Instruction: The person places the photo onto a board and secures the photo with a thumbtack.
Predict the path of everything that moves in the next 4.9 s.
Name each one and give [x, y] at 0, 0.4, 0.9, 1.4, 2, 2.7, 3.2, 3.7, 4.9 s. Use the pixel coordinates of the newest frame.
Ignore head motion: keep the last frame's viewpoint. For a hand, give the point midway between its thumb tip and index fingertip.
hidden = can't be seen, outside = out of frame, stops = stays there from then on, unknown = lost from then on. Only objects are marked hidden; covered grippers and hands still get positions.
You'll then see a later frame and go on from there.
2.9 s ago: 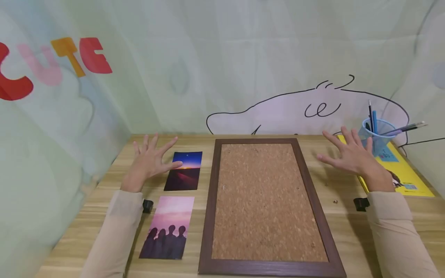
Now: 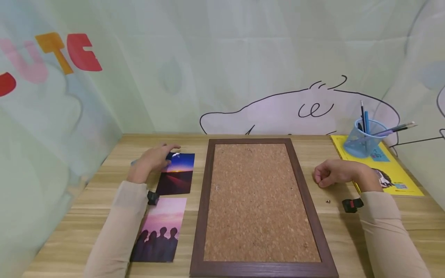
blue sunset photo: [176, 174] [176, 173] [176, 173] [180, 172] [186, 170] [188, 171] [203, 165] [221, 158] [245, 158]
left hand: [169, 154] [166, 148] [166, 148] [167, 151] [172, 147] [180, 145] [190, 140] [204, 135] [227, 136]
right hand: [308, 184] [307, 182] [306, 176] [295, 168] [282, 154] [266, 148] [259, 145] [256, 145] [248, 142]

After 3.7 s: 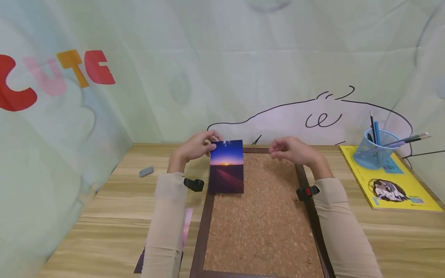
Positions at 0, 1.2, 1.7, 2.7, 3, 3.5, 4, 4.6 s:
blue sunset photo: [227, 167] [252, 167] [254, 170] [254, 173] stops
left hand: [211, 144] [233, 144] [237, 147] [237, 151] [234, 153] [235, 158] stops
right hand: [262, 154] [254, 151] [249, 148] [246, 156] stops

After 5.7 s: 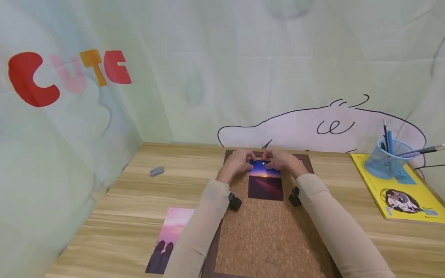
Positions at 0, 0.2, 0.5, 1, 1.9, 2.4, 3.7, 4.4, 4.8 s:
left hand: [245, 163] [245, 164] [244, 164] [243, 166] [240, 171] [238, 176] [213, 191] [190, 198] [183, 205]
right hand: [255, 163] [257, 165] [259, 166] [263, 168] [272, 175] [275, 179] [297, 191] [306, 198] [312, 201]

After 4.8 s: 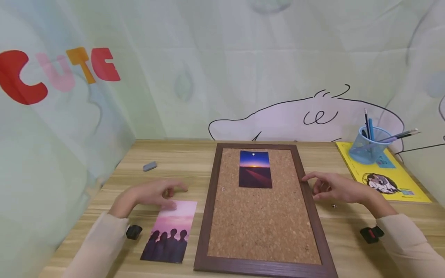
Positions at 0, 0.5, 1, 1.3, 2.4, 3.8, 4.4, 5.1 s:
pink photo with four silhouettes: [170, 231] [170, 231] [170, 231] [171, 232] [168, 235] [174, 235] [188, 233] [204, 232]
left hand: [175, 197] [166, 201] [164, 204] [164, 205] [162, 205] [169, 198] [182, 197] [196, 197]
right hand: [298, 188] [309, 195] [317, 200] [320, 204] [322, 204] [312, 196] [303, 195] [292, 191]

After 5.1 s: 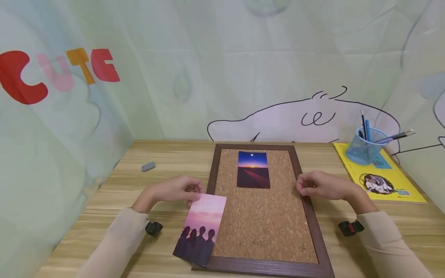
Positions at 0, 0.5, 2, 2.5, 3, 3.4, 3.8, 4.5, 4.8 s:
pink photo with four silhouettes: [201, 229] [209, 226] [245, 214] [249, 215] [253, 217] stops
left hand: [194, 196] [202, 193] [226, 185] [230, 186] [233, 188] stops
right hand: [290, 191] [282, 189] [262, 177] [255, 177] [250, 182] [247, 189] [246, 194] stops

